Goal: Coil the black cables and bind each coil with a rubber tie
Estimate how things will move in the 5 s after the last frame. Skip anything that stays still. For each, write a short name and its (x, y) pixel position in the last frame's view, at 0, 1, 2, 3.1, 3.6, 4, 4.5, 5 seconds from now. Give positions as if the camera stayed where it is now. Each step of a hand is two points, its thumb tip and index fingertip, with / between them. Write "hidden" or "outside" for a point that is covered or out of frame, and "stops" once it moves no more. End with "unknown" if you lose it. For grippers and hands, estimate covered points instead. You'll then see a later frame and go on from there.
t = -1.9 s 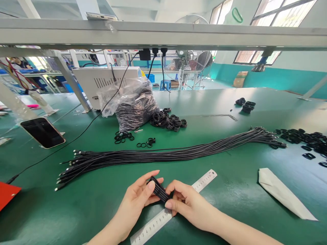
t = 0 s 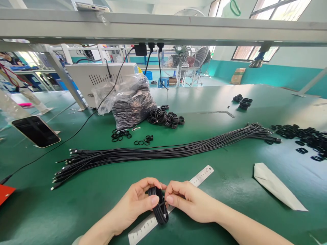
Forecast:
coiled black cable: (159, 206) (156, 191) (152, 184) (157, 128) stops
black cable with plugs: hidden hidden hidden (165, 151) (206, 112) (220, 104) (264, 87) (252, 85)
left hand: (159, 196)/(161, 187) (153, 181)/(153, 177) (150, 175)/(152, 166) (129, 161)/(132, 156) (128, 161)/(132, 153) (138, 167)/(143, 155) (133, 152)/(135, 150) (102, 143)/(112, 142)
right hand: (166, 197)/(171, 203) (162, 204)/(168, 188) (161, 186)/(165, 183) (165, 150)/(164, 156) (210, 115)/(208, 112) (225, 107)/(225, 106) (283, 89)/(285, 88) (262, 89)/(261, 89)

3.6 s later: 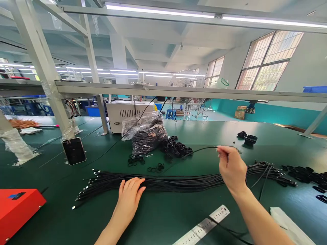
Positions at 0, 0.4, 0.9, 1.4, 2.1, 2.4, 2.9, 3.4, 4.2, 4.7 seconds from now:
black cable with plugs: (215, 147) (225, 142) (254, 135) (246, 132) (208, 139) (193, 146) (166, 204) (164, 210) (144, 197) (147, 207)
left hand: (142, 186)/(146, 179) (151, 194)/(156, 182) (148, 177)/(149, 176) (123, 165)/(129, 165) (163, 188)/(169, 200) (173, 206)/(176, 222) (171, 208)/(173, 214) (176, 219)/(184, 226) (131, 179)/(137, 163) (147, 185)/(155, 177)
right hand: (219, 150)/(216, 147) (229, 145)/(230, 144) (266, 138)/(268, 138) (253, 136)/(253, 136) (217, 141)/(215, 142) (210, 146)/(205, 145) (169, 187)/(164, 189) (176, 189)/(161, 184) (160, 204)/(159, 205) (169, 203)/(170, 209)

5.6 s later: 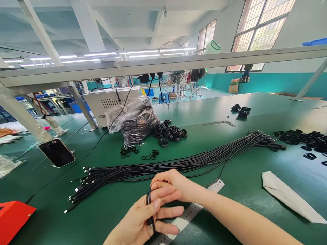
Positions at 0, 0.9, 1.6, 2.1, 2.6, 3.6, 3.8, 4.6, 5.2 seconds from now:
black cable with plugs: (150, 208) (146, 197) (137, 201) (138, 192) (152, 209) (143, 195) (154, 206) (129, 189) (145, 188)
left hand: (160, 198)/(170, 187) (154, 184)/(160, 183) (141, 179)/(153, 171) (142, 177)/(148, 166) (158, 191)/(168, 194) (147, 180)/(151, 169) (160, 189)/(169, 194) (121, 173)/(129, 159) (153, 181)/(158, 173)
right hand: (156, 185)/(153, 192) (156, 205)/(159, 205) (156, 190)/(154, 199) (168, 214)/(167, 219) (163, 197)/(162, 199) (175, 212)/(168, 212) (164, 195)/(169, 198) (176, 188)/(162, 185) (160, 206)/(165, 208)

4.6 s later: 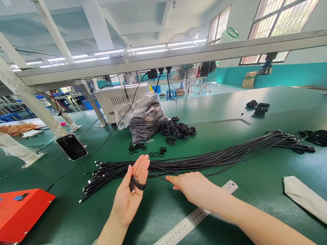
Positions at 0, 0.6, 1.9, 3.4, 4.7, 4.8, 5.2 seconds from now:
black cable with plugs: (137, 184) (153, 184) (143, 185) (149, 187) (151, 183) (152, 182) (155, 186)
white cloth: (306, 197) (306, 197) (306, 197) (306, 197) (316, 200) (302, 191) (279, 183)
left hand: (129, 168)/(137, 155) (161, 178)/(166, 171) (136, 179)/(123, 193) (139, 180)/(128, 191) unknown
right hand: (184, 186)/(169, 182) (168, 203)/(172, 206) (202, 195)/(206, 205) (177, 180)/(175, 183) (291, 179)/(300, 183) (291, 174)/(290, 180) (272, 163)/(271, 171)

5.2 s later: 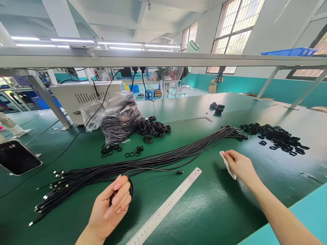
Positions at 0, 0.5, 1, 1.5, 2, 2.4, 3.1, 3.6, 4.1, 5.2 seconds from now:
black cable with plugs: (130, 187) (130, 188) (124, 187) (126, 187) (144, 203) (149, 207) (144, 199) (146, 202) (146, 200) (144, 199)
white cloth: (228, 165) (232, 172) (238, 179) (238, 179) (238, 179) (238, 179) (224, 174) (150, 193) (229, 173) (229, 173)
left hand: (123, 178)/(115, 188) (124, 178)/(116, 189) (116, 177)/(118, 171) (133, 175)/(138, 167) (153, 194)/(160, 209) (156, 203)/(161, 225) (152, 195)/(155, 212) (157, 201)/(155, 223) (156, 194)/(161, 209) (148, 189)/(154, 196)
right hand: (225, 152)/(224, 158) (227, 158)/(228, 163) (157, 179)/(155, 178) (148, 205)/(155, 214) (150, 190)/(155, 185) (162, 175)/(153, 185) (223, 171)/(228, 179) (162, 200)/(149, 197) (207, 172)/(199, 165) (134, 228)/(138, 206)

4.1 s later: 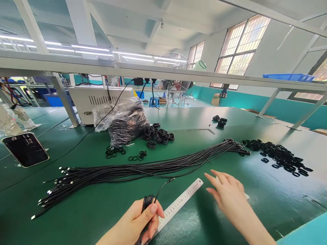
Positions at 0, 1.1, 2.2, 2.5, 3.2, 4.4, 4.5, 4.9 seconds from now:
black cable with plugs: (148, 204) (146, 202) (143, 199) (145, 202) (152, 194) (147, 200) (147, 200) (150, 206)
left hand: (158, 199)/(162, 216) (151, 192)/(157, 201) (151, 194)/(152, 214) (153, 199)/(160, 216) (151, 193)/(145, 174) (147, 187)/(150, 186) (147, 188)/(150, 186) (153, 202)/(152, 184)
right hand: (210, 182)/(201, 175) (136, 231)/(140, 209) (143, 218)/(151, 214) (138, 221)/(147, 214) (143, 197)/(147, 194) (148, 193)/(158, 205) (149, 194)/(156, 206) (157, 208)/(153, 195)

